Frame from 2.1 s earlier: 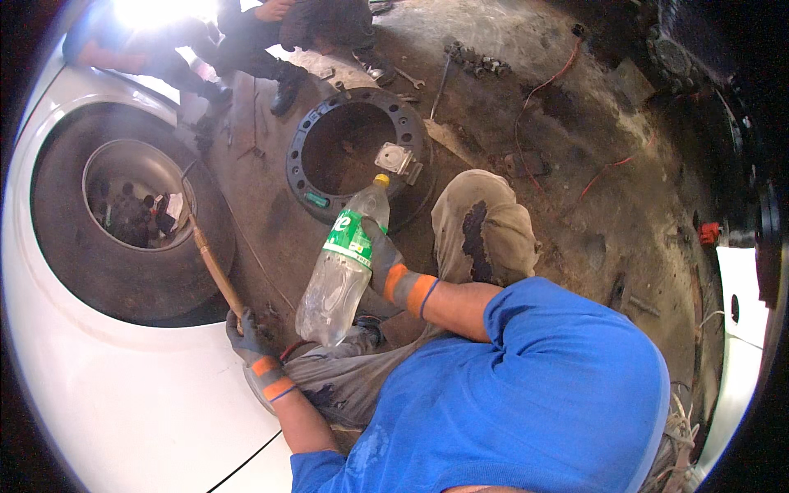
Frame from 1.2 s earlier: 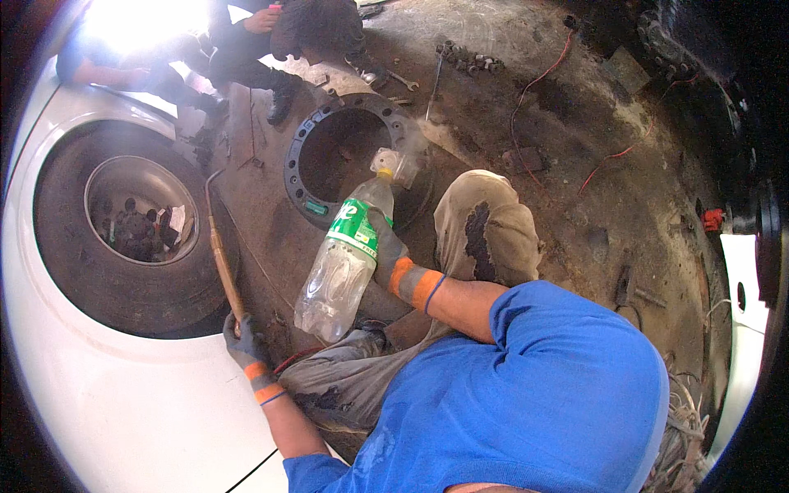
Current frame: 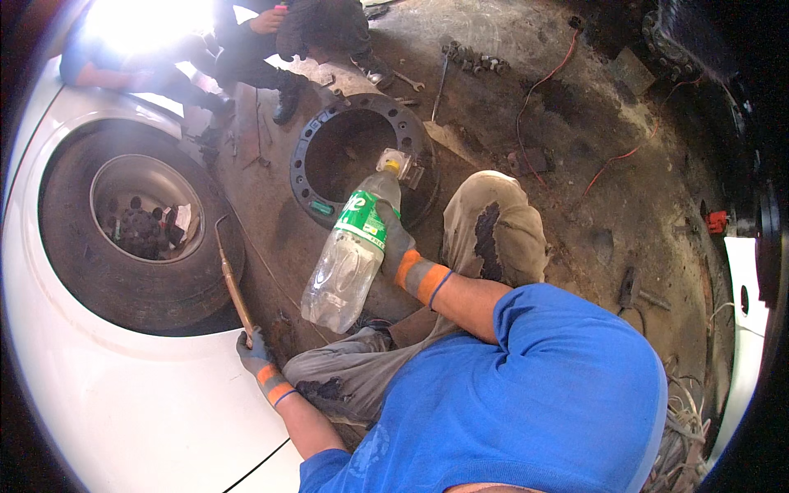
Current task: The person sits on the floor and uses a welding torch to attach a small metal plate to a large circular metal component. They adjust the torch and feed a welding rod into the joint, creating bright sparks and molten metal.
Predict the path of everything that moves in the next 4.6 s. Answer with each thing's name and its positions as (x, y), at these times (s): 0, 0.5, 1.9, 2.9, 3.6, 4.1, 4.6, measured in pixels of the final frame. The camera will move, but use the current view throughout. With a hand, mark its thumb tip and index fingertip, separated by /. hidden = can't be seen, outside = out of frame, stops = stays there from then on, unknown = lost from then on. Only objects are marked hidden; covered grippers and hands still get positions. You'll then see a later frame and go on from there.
brass welding torch: (231, 283) (233, 283) (224, 280) (227, 271) (292, 270) (347, 223) (416, 210)
plastic Sprite bottle: (353, 246) (354, 243) (612, 180) (608, 223) hidden hidden (605, 227)
green lighter: (322, 207) (322, 207) (322, 207) (322, 207) (331, 195) (372, 151) (451, 79)
left hand: (257, 329)/(245, 333) (258, 329)/(245, 333) (247, 325)/(235, 330) (265, 316)/(264, 310) (317, 315)/(326, 315) (340, 299)/(344, 296) (381, 292)/(382, 285)
right hand: (382, 202)/(365, 209) (385, 198)/(366, 205) (609, 181)/(636, 165) (585, 221)/(584, 229) (326, 198)/(333, 184) (348, 138)/(345, 124) (428, 87)/(439, 84)

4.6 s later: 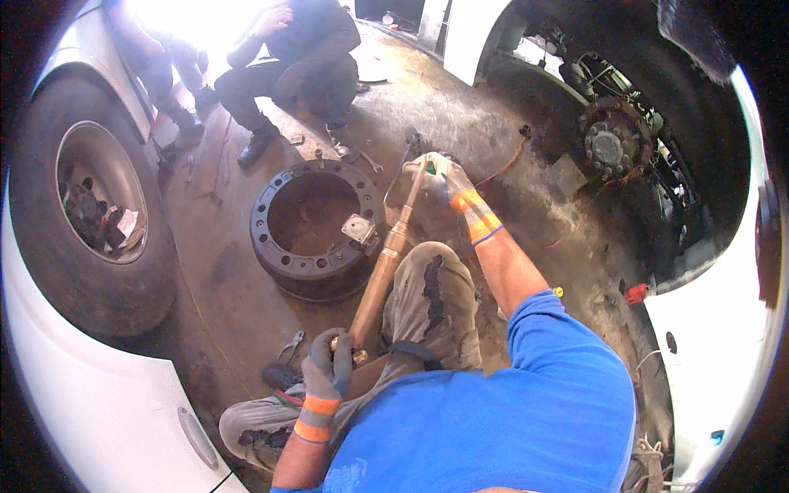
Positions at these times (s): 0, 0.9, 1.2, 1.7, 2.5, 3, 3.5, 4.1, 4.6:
brass welding torch: (385, 269) (475, 306) (483, 299) (438, 260) (313, 265) (271, 264) (313, 253) (358, 251) (345, 254)
green lighter: (430, 166) hidden hidden hidden (338, 256) hidden hidden (286, 253) (286, 253)
left hand: (343, 338)/(342, 333) (411, 338)/(410, 326) (420, 325)/(417, 324) (384, 312)/(391, 318) (299, 328)/(298, 314) (265, 332)/(267, 324) (290, 325)/(293, 318) (335, 319)/(327, 306) (316, 319)/(310, 303)
right hand: (411, 169)/(417, 168) (548, 245)/(549, 261) (539, 289)/(543, 289) (468, 251)/(455, 234) (333, 235)/(327, 242) (286, 260)/(287, 255) (346, 337)/(340, 333) (418, 316)/(424, 319) (425, 315)/(433, 321)

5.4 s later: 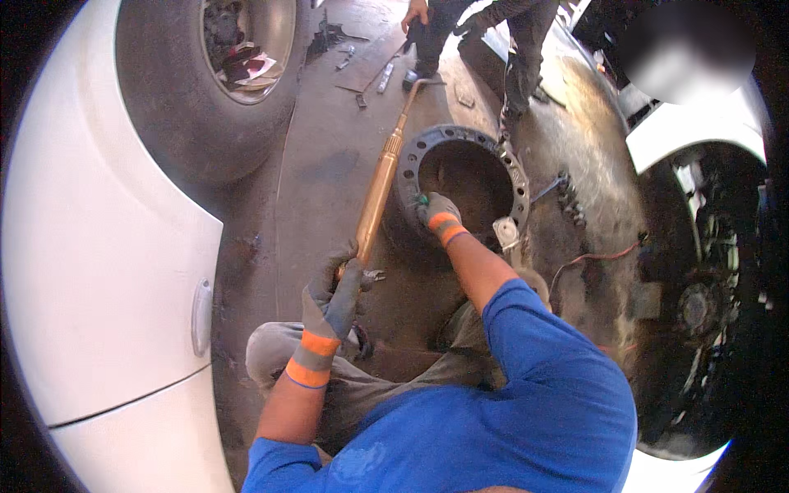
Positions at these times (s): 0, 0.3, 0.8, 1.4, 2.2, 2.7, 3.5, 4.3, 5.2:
brass welding torch: (380, 187) (391, 187) (422, 198) (416, 205) (416, 201) (417, 201) (420, 205) (379, 195) (460, 239)
green lighter: (422, 200) (469, 142) (487, 141) (472, 172) (496, 119) (493, 135) hidden hidden (401, 179)
left hand: (354, 265)/(350, 248) (357, 270)/(360, 256) (369, 287)/(375, 269) (367, 290)/(373, 280) (367, 285)/(374, 272) (367, 283)/(373, 267) (365, 285)/(372, 271) (343, 278)/(348, 262) (407, 314)/(410, 304)
right hand: (423, 203)/(428, 197) (477, 111)/(459, 121) (507, 115)/(480, 128) (494, 145)/(470, 169) (508, 100)/(492, 121) (495, 135)/(485, 125) (462, 163)/(455, 175) (401, 188)/(414, 179) (419, 309)/(400, 323)

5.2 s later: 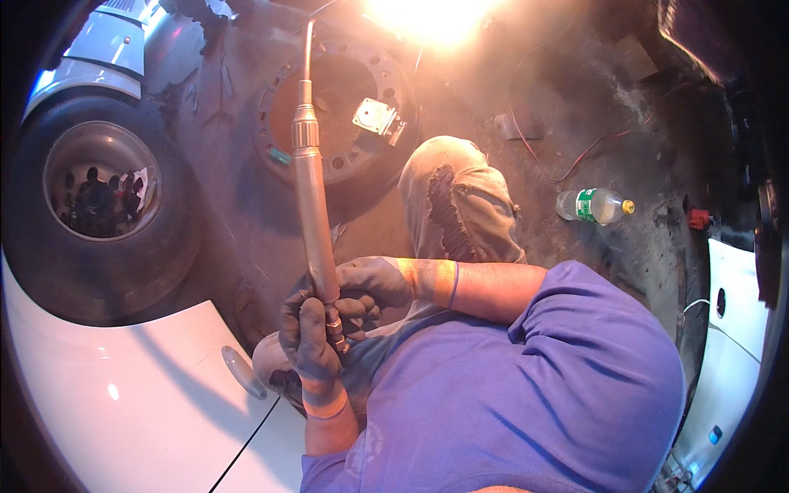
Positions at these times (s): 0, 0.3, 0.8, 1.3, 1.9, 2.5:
brass welding torch: (311, 191) (307, 194) (309, 193) (300, 164) (346, 172) (327, 166)
thin welding rod: hidden hidden hidden (488, 176) (482, 183) (495, 150)
left hand: (308, 302)/(314, 284) (307, 302)/(311, 282) (304, 294)/(309, 281) (294, 266)/(298, 248) (332, 250)/(330, 239) (317, 250)/(318, 239)
right hand: (330, 279)/(325, 303) (327, 279)/(324, 303) (325, 274)/(324, 299) (500, 162)/(493, 167) (467, 216)/(476, 219) (500, 158)/(500, 144)

